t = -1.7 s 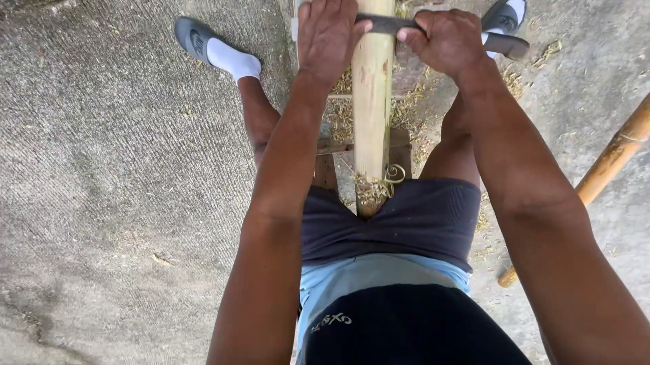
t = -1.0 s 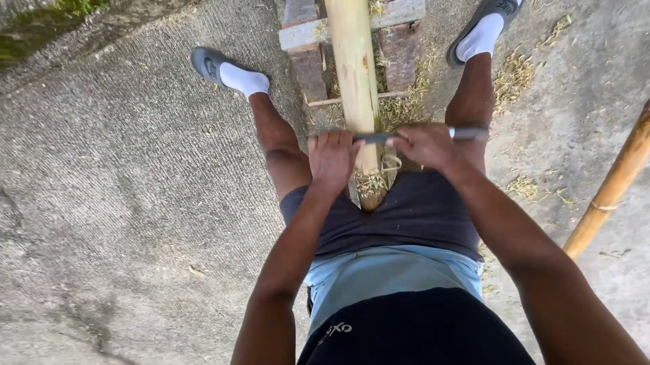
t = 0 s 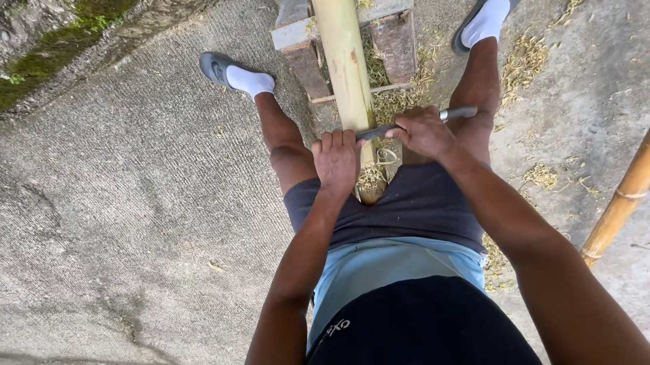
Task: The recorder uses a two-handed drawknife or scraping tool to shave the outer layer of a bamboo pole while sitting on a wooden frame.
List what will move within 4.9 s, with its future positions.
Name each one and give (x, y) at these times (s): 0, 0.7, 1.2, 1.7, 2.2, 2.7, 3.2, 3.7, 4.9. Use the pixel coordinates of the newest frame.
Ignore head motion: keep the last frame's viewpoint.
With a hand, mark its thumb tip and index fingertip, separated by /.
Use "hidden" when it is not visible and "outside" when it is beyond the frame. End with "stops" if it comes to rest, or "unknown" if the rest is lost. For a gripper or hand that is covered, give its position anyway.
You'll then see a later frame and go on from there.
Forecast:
machete with dark handle: (388, 131) (378, 50) (389, 121) (375, 27) (391, 158) (381, 69) (384, 92) (389, 144) (384, 78)
left hand: (363, 140)/(350, 136) (346, 57)/(332, 53) (359, 127)/(348, 121) unknown
right hand: (386, 133)/(404, 130) (371, 57)/(395, 59) (385, 124)/(407, 124) (371, 39)/(391, 35) (389, 162)/(406, 159) (381, 73)/(401, 80) (380, 96)/(402, 97) (385, 142)/(402, 142) (381, 82)/(400, 88)

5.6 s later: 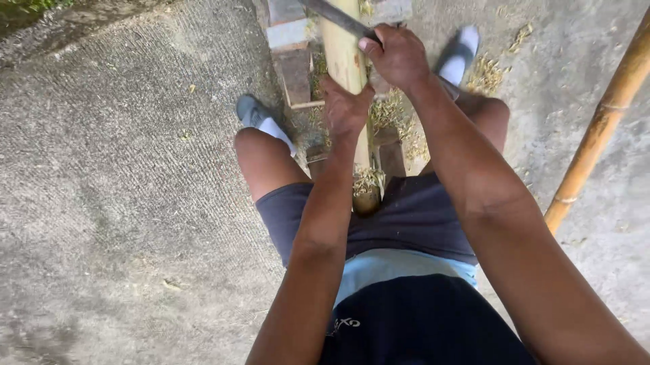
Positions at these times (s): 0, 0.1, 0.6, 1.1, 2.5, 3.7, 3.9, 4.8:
machete with dark handle: (368, 33) (373, 31) (362, 17) (380, 27) (410, 89) (404, 85) (401, 115) (396, 129)
pale green shaved bamboo pole: (349, 81) (351, 76) (355, 78) (360, 133) stops
left hand: (372, 89)/(327, 79) (375, 91)/(327, 79) (368, 87)/(356, 63) (336, 21)/(323, 9) (363, 99)/(348, 94) (355, 92)/(338, 84) (354, 120)/(338, 114) (357, 132)/(342, 129)
right hand: (359, 40)/(377, 45) (358, 35)/(376, 41) (359, 27)/(377, 33) (375, 34)/(395, 34) (406, 98)/(439, 95) (400, 91)/(428, 93) (395, 120)/(422, 121) (398, 134)/(425, 139)

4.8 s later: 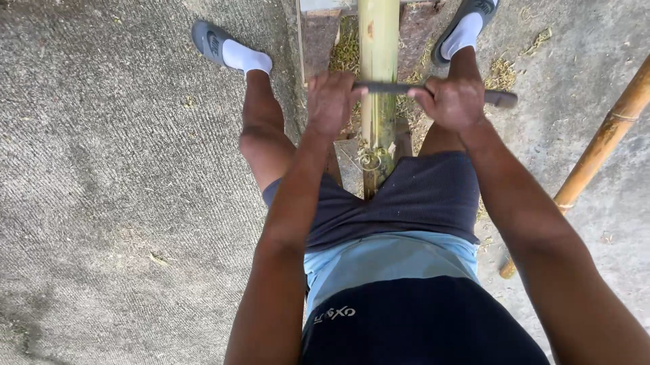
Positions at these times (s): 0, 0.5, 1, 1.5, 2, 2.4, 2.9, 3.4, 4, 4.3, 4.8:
machete with dark handle: (408, 89) (407, 70) (406, 144) (404, 54) (401, 93) (404, 135) (403, 52) (403, 134) (401, 65) (402, 74) (411, 137)
left hand: (368, 90)/(352, 89) (360, 73)/(344, 72) (363, 146)/(348, 137) (360, 57)/(342, 54) (360, 97)/(344, 90) (364, 137)/(349, 130) (360, 55)/(343, 49) (365, 133)/(350, 127) (364, 69)/(347, 62) (366, 75)/(349, 69) (371, 141)/(358, 134)
right hand: (411, 94)/(435, 102) (401, 72)/(428, 81) (402, 146)/(423, 150) (403, 58)/(428, 70) (402, 98)/(425, 107) (403, 135)/(425, 139) (401, 57)/(425, 66) (403, 135)/(424, 141) (402, 69)/(423, 80) (403, 78)/(425, 88) (413, 141)/(434, 146)

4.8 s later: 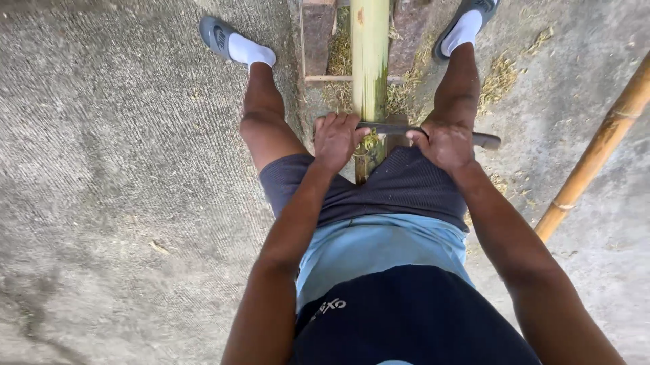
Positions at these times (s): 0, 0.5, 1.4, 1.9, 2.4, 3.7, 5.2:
machete with dark handle: (406, 130) (411, 59) (412, 115) (413, 84) (412, 141) (412, 87) (408, 81)
left hand: (369, 131)/(356, 123) (379, 58)/(365, 50) (376, 115)/(367, 108) (380, 83)/(366, 69) (377, 143)/(368, 133) (373, 89)/(354, 75) (374, 83)/(363, 71)
right hand: (408, 134)/(428, 140) (412, 67)/(433, 69) (412, 122)/(435, 125) (414, 90)/(439, 88) (415, 147)/(438, 146) (404, 97)/(433, 93) (396, 88)/(421, 81)

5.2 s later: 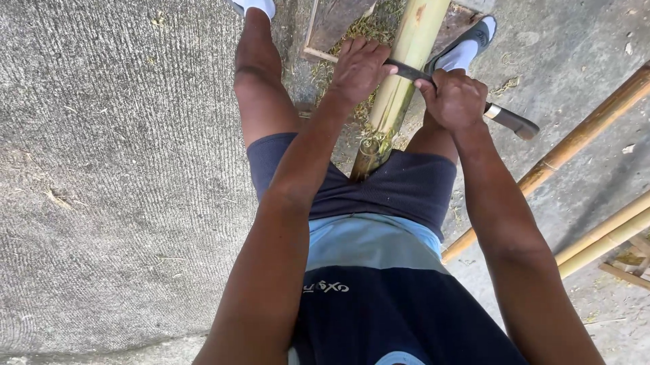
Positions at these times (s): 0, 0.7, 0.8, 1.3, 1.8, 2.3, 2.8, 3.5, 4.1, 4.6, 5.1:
machete with dark handle: (429, 80) (423, 104) (423, 106) (423, 86) (419, 83) (407, 112) (395, 153) (410, 97) (410, 100) (408, 107) (397, 136)
left hand: (397, 70)/(388, 55) (390, 95)/(379, 83) (391, 98)/(378, 89) (392, 79)/(381, 65) (388, 72)/(378, 60) (378, 104)/(364, 98) (364, 145)/(355, 130) (386, 90)/(373, 78) (384, 94)/(370, 85) (381, 92)/(366, 84) (370, 110)/(361, 109)
right hand: (417, 82)/(439, 84) (409, 106)/(431, 114) (408, 109)/(429, 117) (410, 91)/(428, 100) (404, 87)/(423, 100) (395, 117)/(412, 126) (383, 155)/(394, 158) (396, 97)/(411, 105) (393, 102)/(406, 113) (391, 100)/(404, 112) (382, 128)/(390, 133)

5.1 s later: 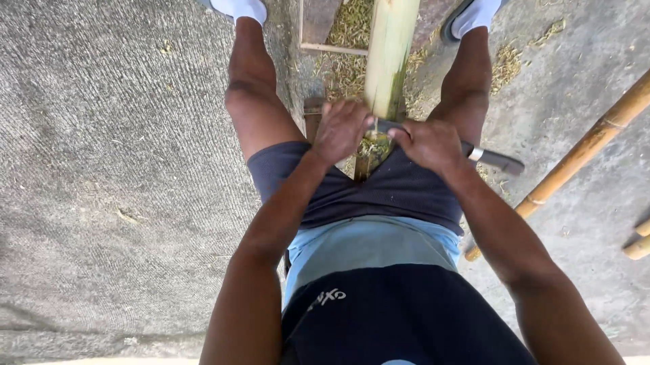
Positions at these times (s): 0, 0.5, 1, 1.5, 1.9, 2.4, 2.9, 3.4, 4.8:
machete with dark handle: (410, 133) (409, 146) (412, 65) (424, 69) (422, 84) (419, 91) (418, 80) (409, 99) (407, 97)
left hand: (373, 112)/(367, 111) (370, 125)/(361, 126) (386, 64)/(370, 57) (386, 62)/(369, 58) (385, 80)/(368, 72) (385, 86)/(369, 78) (383, 79)/(367, 73) (376, 90)/(361, 84) (373, 93)/(358, 86)
right hand: (390, 129)/(403, 130) (388, 138)/(400, 143) (395, 68)/(410, 71) (395, 67)/(414, 71) (394, 82)/(414, 84) (392, 92)/(413, 94) (392, 83)/(410, 91) (389, 89)/(405, 98) (382, 98)/(400, 103)

